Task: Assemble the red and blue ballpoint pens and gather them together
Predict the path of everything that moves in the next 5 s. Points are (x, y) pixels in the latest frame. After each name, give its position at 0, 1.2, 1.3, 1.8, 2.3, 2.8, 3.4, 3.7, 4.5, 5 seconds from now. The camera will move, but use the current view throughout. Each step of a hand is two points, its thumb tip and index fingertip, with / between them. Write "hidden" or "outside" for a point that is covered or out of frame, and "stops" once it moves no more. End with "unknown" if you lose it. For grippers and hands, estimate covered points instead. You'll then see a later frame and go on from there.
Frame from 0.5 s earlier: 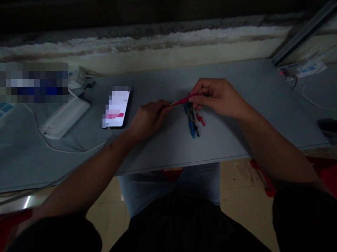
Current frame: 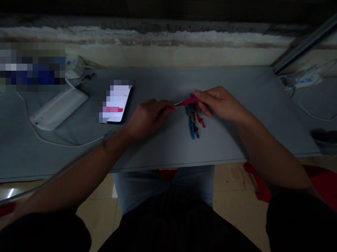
red ballpoint pen: (180, 104) (186, 112) (186, 111) (186, 114) (186, 114) (188, 113) (192, 112) (194, 114) (192, 117) (193, 121)
left hand: (172, 111)/(173, 109) (185, 141)/(183, 136) (184, 139)/(181, 136) (183, 138)/(179, 138) (183, 141)/(180, 138) (181, 138)/(180, 135) (180, 136)/(180, 137) (183, 142)/(184, 138) (178, 127)/(181, 119) (168, 111)/(166, 111)
right hand: (191, 91)/(206, 113) (180, 112)/(189, 112) (180, 113)/(189, 112) (178, 117)/(184, 114) (177, 119)/(182, 114) (176, 118)/(181, 113) (177, 112)/(190, 114) (178, 104)/(190, 112) (182, 110)/(190, 113) (174, 117)/(186, 119)

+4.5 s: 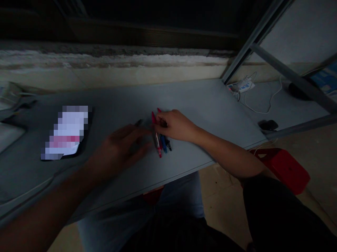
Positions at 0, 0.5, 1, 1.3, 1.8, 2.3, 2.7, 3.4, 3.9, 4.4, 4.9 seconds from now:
black ballpoint pen: (136, 125) (135, 128) (145, 133) (148, 127) (152, 130) (150, 130) (148, 128) (149, 127) (148, 133) (152, 136) (152, 134)
left hand: (148, 145)/(151, 136) (135, 131)/(135, 130) unknown
right hand: (151, 127)/(160, 128) (143, 136)/(157, 135) (138, 137)/(159, 142) (142, 122)/(163, 132) (142, 121)/(162, 134) (150, 135)/(162, 129) (147, 126)/(159, 128) (145, 124)/(154, 120) (151, 127)/(148, 115) (159, 132)/(157, 126) (159, 124)/(157, 115)

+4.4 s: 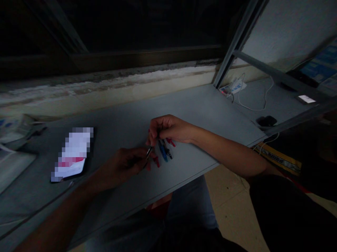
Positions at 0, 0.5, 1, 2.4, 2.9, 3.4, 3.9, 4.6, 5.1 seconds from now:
black ballpoint pen: (151, 147) (150, 145) (149, 144) (143, 142) (149, 145) (144, 144) (146, 145) (146, 143) (154, 150)
left hand: (149, 161)/(153, 162) (150, 165)/(155, 157) (149, 163)/(155, 155) (147, 152)/(142, 159) (151, 153)/(147, 157) (148, 150)/(142, 158) (149, 152)/(147, 149) (147, 153)/(149, 138) (155, 174)/(161, 165)
right hand: (157, 143)/(154, 138) (156, 135)/(153, 128) (149, 131)/(145, 123) (148, 136)/(149, 128) (147, 131)/(164, 135) (150, 135)/(159, 134) (145, 132)/(165, 138) (144, 125)/(161, 131) (144, 134)/(158, 137)

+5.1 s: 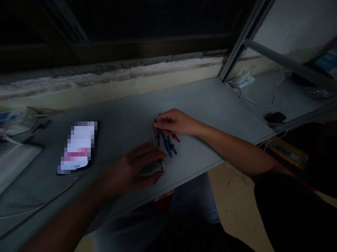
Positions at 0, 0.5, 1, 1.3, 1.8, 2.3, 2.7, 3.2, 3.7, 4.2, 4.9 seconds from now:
red ballpoint pen: (156, 139) (156, 139) (156, 139) (156, 139) (156, 139) (156, 139) (156, 139) (156, 139) (156, 144) (151, 147) (147, 141)
black ballpoint pen: (158, 143) (155, 142) (153, 139) (153, 139) (154, 139) (155, 141) (156, 145) (149, 143) (150, 143) (146, 144) (143, 139)
blue ballpoint pen: (166, 142) (166, 142) (166, 142) (166, 142) (166, 142) (166, 142) (166, 142) (166, 142) (159, 142) (156, 146) (152, 141)
black ballpoint pen: (171, 142) (171, 142) (171, 142) (171, 142) (171, 142) (171, 142) (171, 142) (171, 142) (163, 142) (160, 147) (157, 144)
red ballpoint pen: (173, 135) (173, 135) (173, 135) (173, 135) (173, 135) (173, 135) (173, 135) (169, 128) (168, 137) (164, 141) (165, 138)
left hand: (160, 168)/(166, 159) (159, 163)/(163, 157) (156, 161)/(161, 156) (156, 163)/(161, 157) (156, 164)/(162, 153) (160, 165)/(163, 159) (160, 168)/(164, 160) (156, 162)/(157, 155) (157, 163)/(159, 156) (156, 158)/(155, 158) (160, 162)/(161, 157)
right hand: (148, 128)/(163, 131) (153, 129)/(162, 132) (151, 133)/(158, 134) (150, 134)/(157, 134) (151, 137)/(157, 136) (150, 131)/(150, 117) (150, 135)/(151, 123) (164, 123)/(164, 117) (167, 141)/(159, 131) (162, 146)/(153, 137) (164, 145)/(164, 142)

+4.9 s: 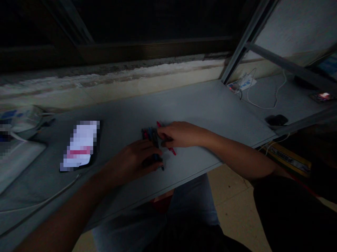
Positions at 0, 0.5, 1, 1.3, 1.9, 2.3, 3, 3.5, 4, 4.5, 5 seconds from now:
red ballpoint pen: (148, 141) (149, 141) (152, 155) stops
black ballpoint pen: (144, 139) (144, 138) (148, 160) stops
blue ballpoint pen: (153, 141) (155, 150) stops
black ballpoint pen: (157, 144) (159, 152) stops
red ballpoint pen: (166, 139) (159, 134) (161, 130) (160, 126) (158, 129) (157, 130) (156, 135) (153, 132) (150, 130) (151, 127) (154, 130)
left hand: (160, 163)/(162, 158) (158, 156)/(159, 154) (153, 146)/(151, 143) (144, 142)/(147, 133) (153, 145)/(146, 139) (147, 144)/(150, 136) (148, 146)/(147, 155) (148, 143)/(149, 142) (140, 135)/(144, 136) (141, 134)/(144, 135) (147, 139)/(147, 140)
right hand: (165, 146)/(165, 143) (162, 141)/(161, 132) (143, 142)/(158, 135) (148, 108)/(169, 133) (145, 110)/(170, 129) (146, 112)/(169, 131) (153, 136)/(168, 135) (148, 122)/(162, 130) (148, 125)/(166, 131) (156, 131)/(156, 120) (160, 129)/(162, 126)

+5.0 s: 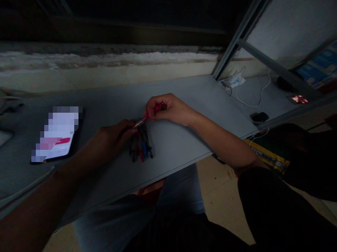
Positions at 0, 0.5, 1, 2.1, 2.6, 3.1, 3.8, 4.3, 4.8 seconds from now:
red ballpoint pen: (142, 120) (142, 114) (142, 115) (137, 118) (138, 122) (138, 120) (146, 128) stops
left hand: (135, 130)/(135, 131) (135, 130)/(136, 131) (135, 130)/(135, 131) (132, 129)/(136, 128) (133, 130)/(137, 127) (135, 128)/(139, 126) (147, 154)/(152, 144) (149, 157)/(149, 154) (149, 159)/(149, 156)
right hand: (149, 119)/(151, 116) (144, 111)/(147, 105) (142, 104)/(148, 101) (139, 118)/(140, 105) (141, 114)/(154, 118) (141, 115)/(152, 118) (137, 106)/(154, 116) (135, 110)/(152, 120) (134, 114)/(152, 123)

